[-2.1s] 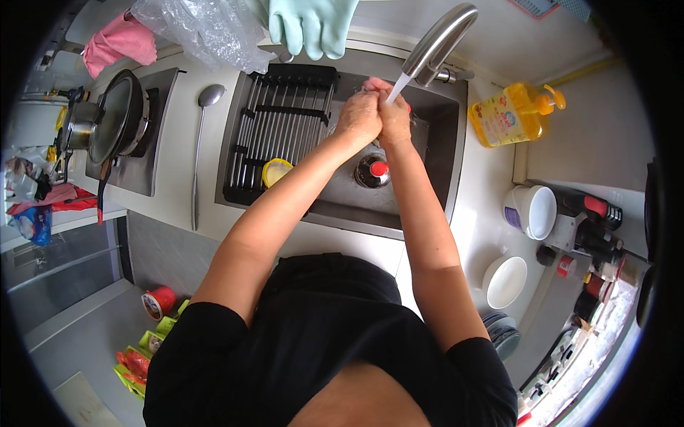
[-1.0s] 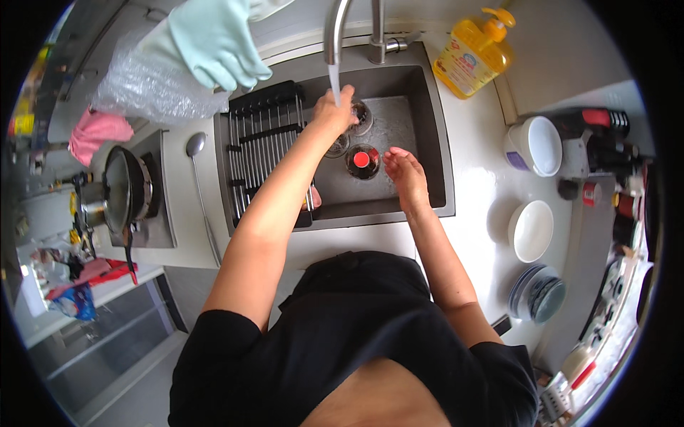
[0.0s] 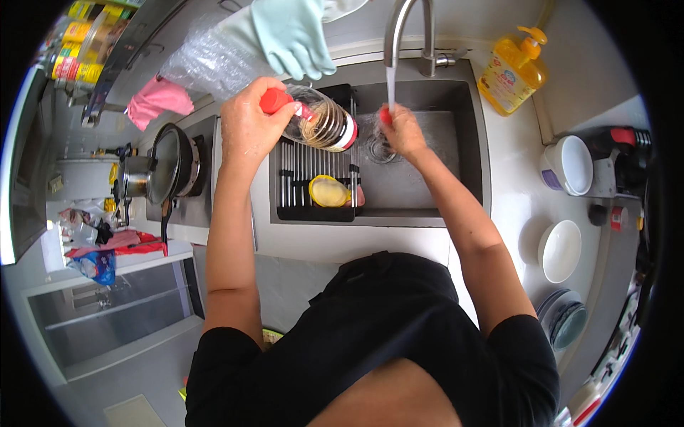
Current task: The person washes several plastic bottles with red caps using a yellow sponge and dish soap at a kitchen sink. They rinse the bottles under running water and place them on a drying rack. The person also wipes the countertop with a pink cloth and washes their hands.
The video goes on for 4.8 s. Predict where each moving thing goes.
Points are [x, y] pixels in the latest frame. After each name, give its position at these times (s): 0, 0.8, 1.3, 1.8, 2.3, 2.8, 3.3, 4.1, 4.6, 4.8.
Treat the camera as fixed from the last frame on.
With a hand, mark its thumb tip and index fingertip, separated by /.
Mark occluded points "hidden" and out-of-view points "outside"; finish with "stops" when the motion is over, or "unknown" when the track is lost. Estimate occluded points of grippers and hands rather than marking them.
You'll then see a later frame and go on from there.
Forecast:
large clear bottle with red cap: [316, 118] [314, 143] [301, 137] stops
dark sauce bottle with orange label: [386, 128] [389, 129] [405, 125] [394, 131] [402, 128] [383, 117] [362, 130] [291, 168] [282, 176] [282, 169]
left hand: [296, 105]/[283, 91] [309, 115]/[300, 101] [421, 135]/[406, 92] [415, 134]/[397, 97] [420, 122]/[404, 91] [376, 103]/[364, 92] [358, 128]/[334, 105] [299, 175]/[273, 152] [288, 186]/[257, 167] [291, 178]/[259, 160]
right hand: [383, 125]/[387, 112] [394, 115]/[394, 100] [406, 102]/[410, 91] [395, 113]/[389, 101] [409, 111]/[418, 93] [436, 160]/[434, 153] [418, 148]/[419, 136] [422, 147]/[419, 140] [449, 48]/[463, 43] [438, 46]/[439, 39]

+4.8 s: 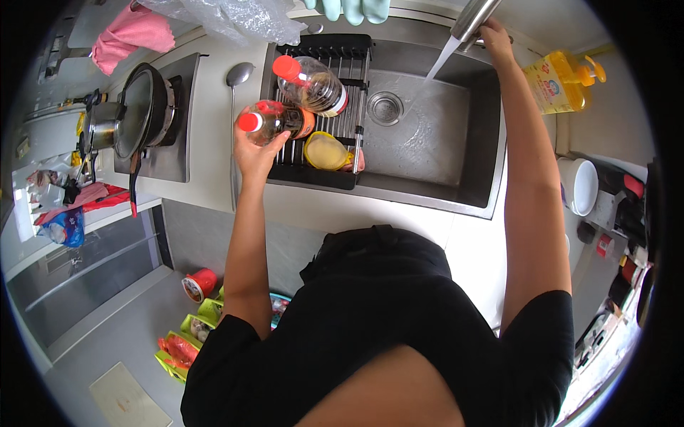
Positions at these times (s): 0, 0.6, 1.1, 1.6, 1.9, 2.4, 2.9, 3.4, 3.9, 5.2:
yellow and silver sponge: [325, 152] [325, 152] [325, 152] [324, 145] [335, 145] [385, 141] [417, 150] [450, 125] [461, 108] [447, 124]
left hand: [288, 133]/[250, 107] [307, 179]/[306, 171] [323, 169]/[324, 157] [317, 152]/[315, 151] [313, 140]/[310, 140] [359, 136]/[368, 115] [394, 162]/[399, 140] [385, 161]/[398, 151] [357, 176]/[357, 162] [358, 181]/[358, 162]
right hand: [477, 24]/[477, 17] [487, 25]/[509, 27] [481, 36]/[500, 29] [381, 177]/[374, 164] [413, 178]/[407, 165] [422, 166]/[417, 146] [418, 158]/[424, 135] [445, 128]/[438, 125] [445, 100]/[446, 106] [431, 88]/[438, 112]

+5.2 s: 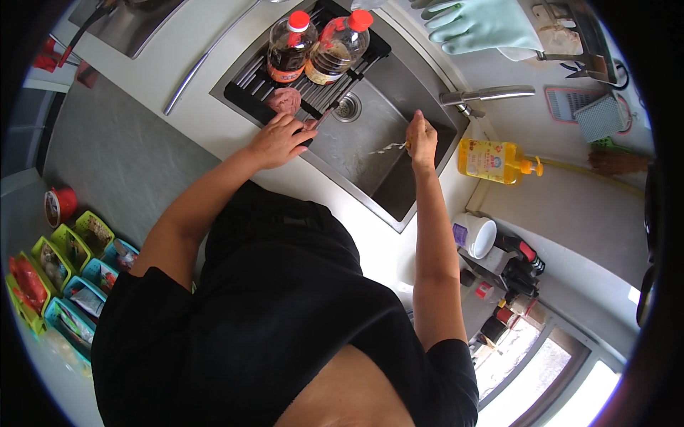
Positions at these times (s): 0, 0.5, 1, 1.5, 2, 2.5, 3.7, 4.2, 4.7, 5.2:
yellow and silver sponge: [411, 143] [382, 153] [385, 129] [387, 105] [389, 81] [376, 86] [396, 118] [377, 118] [385, 112] [403, 115]
steel faucet lever: [473, 112] [473, 112] [459, 101] [453, 96] [455, 102] [478, 114] stops
left hand: [303, 149]/[315, 133] [415, 144]/[427, 144] [461, 117]/[473, 104] [461, 109]/[457, 101] [460, 113]/[462, 104] [403, 110]/[409, 102] [399, 98]/[399, 106] [378, 107]/[372, 92] [392, 109]/[393, 110] [409, 125]/[405, 111]
right hand: [418, 112]/[409, 131] [391, 127]/[384, 124] [379, 113]/[373, 107] [385, 97]/[375, 88] [398, 83]/[383, 75] [385, 85]/[376, 81] [425, 121]/[417, 114] [396, 112]/[394, 106] [392, 119]/[398, 115] [408, 117]/[413, 112]

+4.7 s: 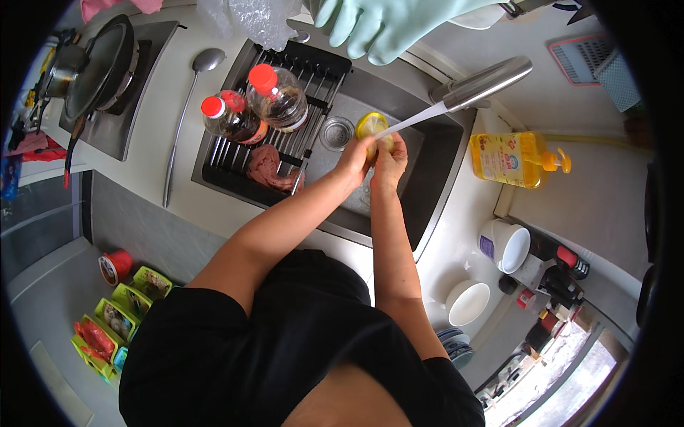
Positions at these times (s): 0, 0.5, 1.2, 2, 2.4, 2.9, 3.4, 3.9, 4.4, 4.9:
yellow and silver sponge: [373, 132] [390, 131] [394, 134] [390, 128] [388, 125] [377, 137] [359, 142] [278, 155] [297, 157] [297, 157]
small pink dishcloth: [268, 167] [268, 167] [268, 167] [268, 167] [268, 167] [268, 167] [268, 167] [268, 167] [277, 179] [383, 138]
left hand: [373, 131]/[379, 128] [395, 145]/[390, 128] [384, 129]/[380, 107] [389, 112]/[381, 111] [326, 113]/[348, 111] [333, 132]/[347, 131] [366, 152]/[359, 146] [276, 183]/[268, 173] [271, 175]/[266, 173] [369, 121]/[371, 124]
right hand: [381, 139]/[388, 131] [394, 134]/[402, 123] [392, 125]/[389, 113] [399, 118]/[388, 110] [399, 114]/[389, 109] [399, 115]/[384, 137] [388, 131]/[372, 127] [369, 163]/[357, 160] [379, 194]/[370, 188] [381, 190]/[372, 185]

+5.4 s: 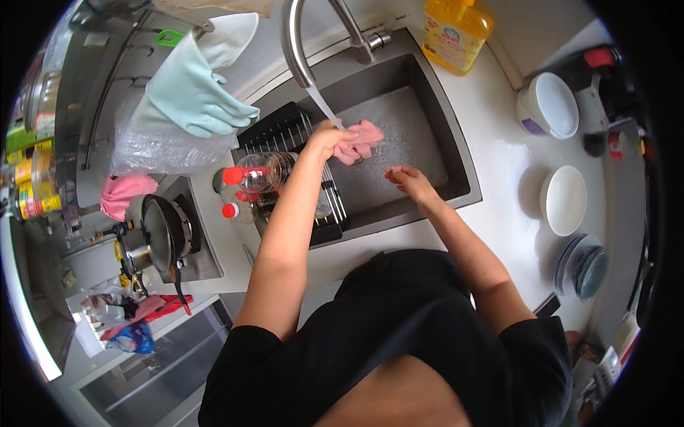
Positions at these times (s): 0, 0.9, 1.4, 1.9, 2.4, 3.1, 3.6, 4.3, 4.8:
small pink dishcloth: [357, 142] [359, 114] [356, 125] [353, 122] [345, 132] [359, 128] [364, 144] [358, 132] [359, 148]
left hand: [355, 132]/[348, 126] [346, 121]/[345, 114] [340, 119]/[337, 112] [346, 118]/[356, 112] [342, 123]/[338, 116] [367, 131]/[358, 120] [359, 140]/[364, 131] [356, 130]/[358, 116] [356, 150]/[359, 131]
right hand: [393, 170]/[386, 173] [353, 125]/[341, 127] [343, 128]/[335, 126] [350, 124]/[339, 127] [349, 125]/[339, 128] [360, 116]/[355, 108] [364, 98]/[369, 96] [369, 32]/[378, 17] [379, 97]/[387, 97]

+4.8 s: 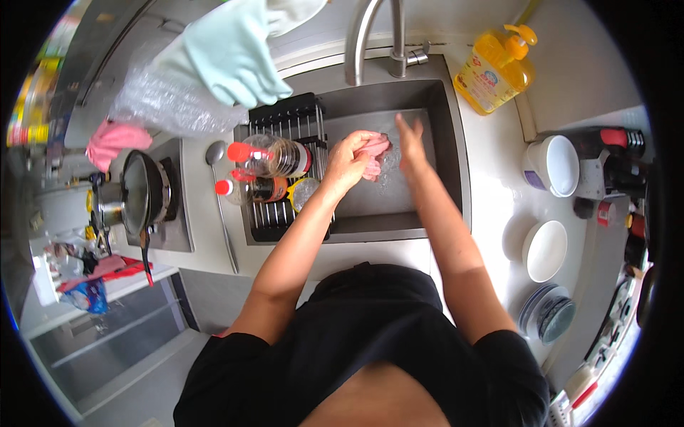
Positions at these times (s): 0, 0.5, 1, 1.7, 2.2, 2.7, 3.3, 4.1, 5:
small pink dishcloth: [373, 155] [381, 175] [401, 188] [359, 181] [394, 202] [385, 186] [376, 177] [368, 185] [377, 158]
left hand: [371, 156]/[378, 139] [366, 174]/[384, 180] [391, 169]/[394, 171] [362, 163]/[366, 172] [391, 188]/[414, 193] [404, 187]/[397, 188] [386, 180]/[401, 194] [403, 195]/[386, 203] [393, 164]/[388, 164]
right hand: [403, 112]/[410, 114] [381, 161]/[380, 164] [415, 158]/[401, 165] [367, 193]/[372, 188] [377, 167]/[363, 150] [373, 152]/[353, 146] [385, 118]/[355, 119] [337, 144]/[320, 149] [375, 129]/[362, 129]

